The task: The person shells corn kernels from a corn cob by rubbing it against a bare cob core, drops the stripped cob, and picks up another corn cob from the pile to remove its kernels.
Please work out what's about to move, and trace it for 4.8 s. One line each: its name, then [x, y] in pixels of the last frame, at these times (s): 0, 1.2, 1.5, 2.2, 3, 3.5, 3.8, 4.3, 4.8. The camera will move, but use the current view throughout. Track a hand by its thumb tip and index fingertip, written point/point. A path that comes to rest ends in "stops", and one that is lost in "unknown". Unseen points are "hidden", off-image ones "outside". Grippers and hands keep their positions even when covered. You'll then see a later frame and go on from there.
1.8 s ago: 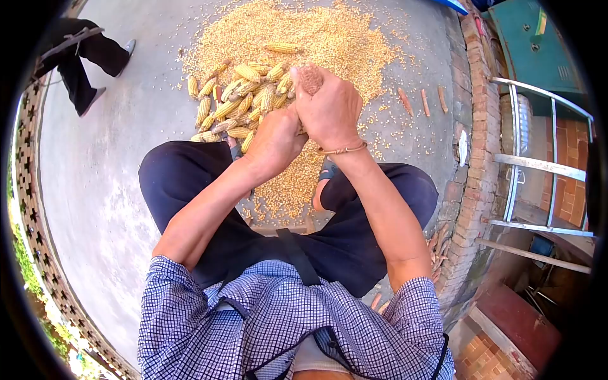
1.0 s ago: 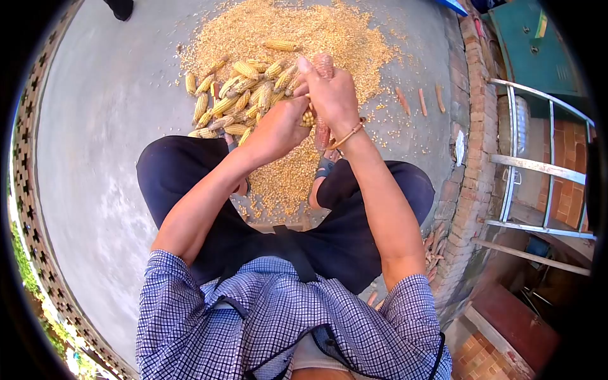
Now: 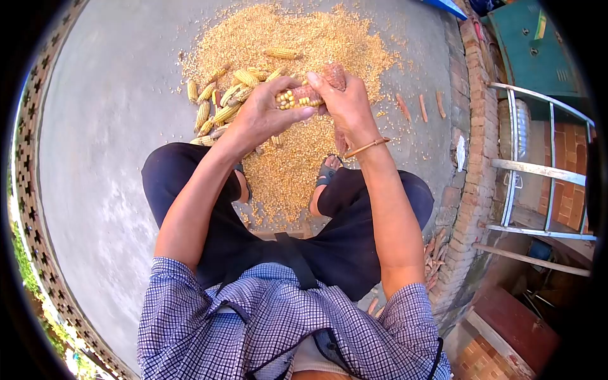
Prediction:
bare reddish cob core: [337, 100] [342, 87] [356, 91] [341, 93] [342, 94] [330, 92] [332, 93] [330, 90] [335, 91]
partly shelled corn cob: [299, 97] [315, 101] [322, 111] [313, 100] [312, 112] [307, 101] [303, 103] [297, 93] [290, 90]
left hand: [311, 109]/[304, 92] [318, 113]/[311, 108] [328, 122]/[332, 122] [308, 122]/[307, 101] [300, 130]/[305, 99] [287, 121]/[295, 91] [295, 126]/[296, 114] [303, 104]/[308, 104] [273, 82]/[297, 99]
right hand: [310, 76]/[312, 86] [333, 61]/[320, 70] [346, 57]/[334, 76] [329, 61]/[318, 68] [328, 66]/[319, 79] [315, 66]/[308, 71] [314, 74]/[314, 86] [317, 58]/[304, 66] [311, 64]/[301, 59]

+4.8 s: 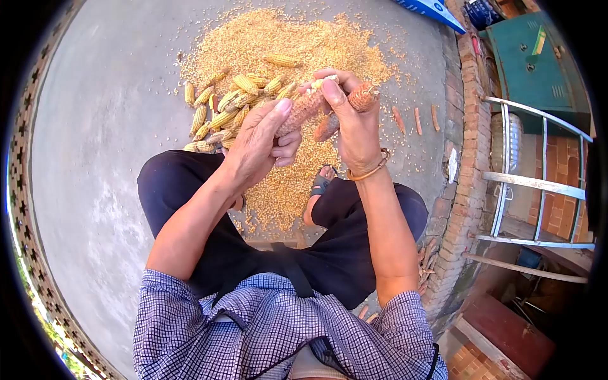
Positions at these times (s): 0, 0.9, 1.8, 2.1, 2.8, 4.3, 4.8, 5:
bare reddish cob core: [348, 110] [345, 110] [323, 121] [354, 113] [329, 121] [353, 117] [351, 117] [347, 119]
partly shelled corn cob: [302, 106] [314, 121] [300, 125] [312, 121] [303, 122] [300, 116] [305, 121] [302, 104]
left hand: [286, 97]/[308, 116] [317, 131]/[306, 130] [312, 128]/[308, 145] [317, 126]/[307, 125] [315, 131]/[309, 148] [288, 99]/[316, 128] [295, 103]/[317, 132] [300, 110]/[306, 121]
right hand: [326, 81]/[314, 75] [326, 84]/[322, 89] [293, 110]/[315, 115] [330, 82]/[324, 97] [302, 108]/[320, 115] [321, 97]/[315, 80] [319, 96]/[313, 85] [320, 96]/[310, 86]

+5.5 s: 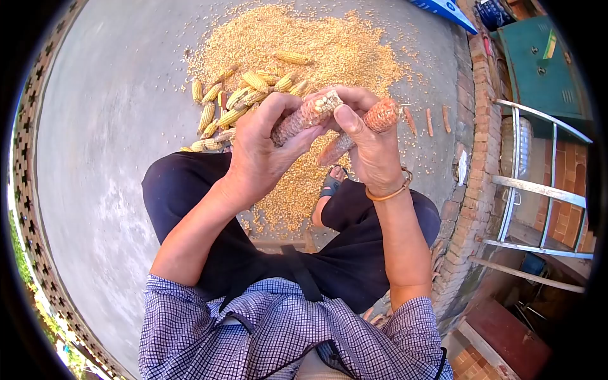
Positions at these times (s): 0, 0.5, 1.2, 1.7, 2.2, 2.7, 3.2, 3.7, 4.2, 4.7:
bare reddish cob core: [362, 129] [361, 130] [367, 129] [367, 129] [367, 131] [376, 129] [413, 121] [427, 122] [433, 123] [284, 144]
partly shelled corn cob: [306, 117] [312, 112] [319, 122] [306, 114] [310, 120] [315, 111] [344, 99] hidden hidden hidden
left hand: [312, 127]/[303, 106] [308, 125]/[305, 102] [321, 132]/[311, 114] [316, 127]/[305, 110] [316, 134]/[309, 114] [308, 126]/[307, 96] [312, 135]/[306, 105] [313, 227]/[311, 206] [321, 269]/[315, 250] [314, 258]/[315, 237]
right hand: [337, 108]/[323, 91] [324, 113]/[318, 94] [358, 87]/[338, 91] [335, 106]/[330, 89] [328, 109]/[331, 101] [335, 113]/[334, 93] [384, 94]/[382, 81] [435, 263]/[437, 259] [425, 122]/[430, 116] [278, 143]/[288, 142]

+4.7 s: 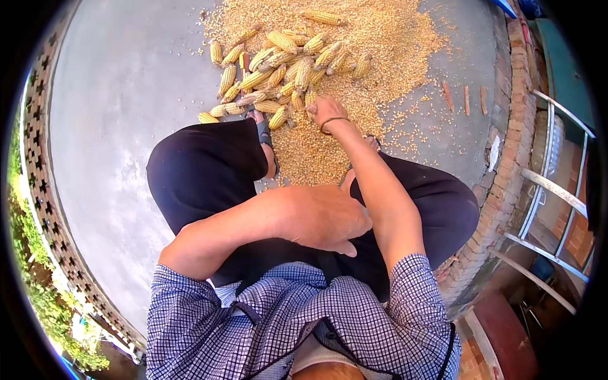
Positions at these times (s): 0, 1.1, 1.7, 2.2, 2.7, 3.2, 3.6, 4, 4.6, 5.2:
bare reddish cob core: [314, 110] hidden [407, 85] [430, 90] [424, 98] [438, 98] [466, 96] [420, 92] [411, 109] [363, 141]
yellow corn cob with gray tip: [311, 101] hidden [415, 55] [407, 39] outside [444, 9] [551, 106] outside [458, 65] [364, 65]
left hand: [347, 252]/[351, 227] [340, 79]/[340, 48] [324, 18]/[334, 25] [310, 11]/[337, 19] [286, 7]/[315, 8] [299, 27]/[315, 22] [381, 130]/[381, 77] [372, 93]/[329, 2] [368, 84]/[348, 0] [292, 21]/[345, 18]
right hand: [308, 109]/[318, 108] [311, 83]/[307, 64] [356, 112]/[334, 41] [399, 54]/[381, 24] [400, 56]/[369, 40] [394, 71]/[388, 29] [444, 54]/[420, 26] [362, 80]/[374, 42] [351, 114]/[360, 71] [301, 134]/[336, 90]

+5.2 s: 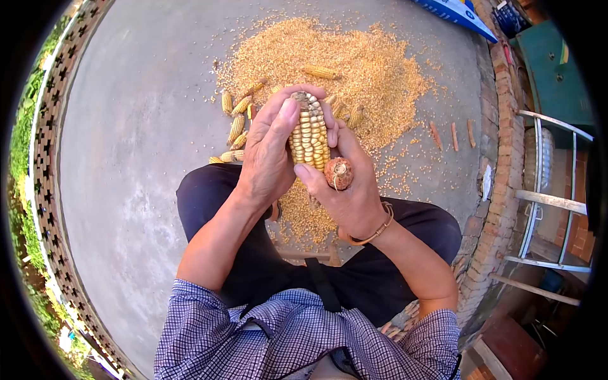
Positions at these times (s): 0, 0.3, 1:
bare reddish cob core: [338, 175] [336, 183] [331, 186]

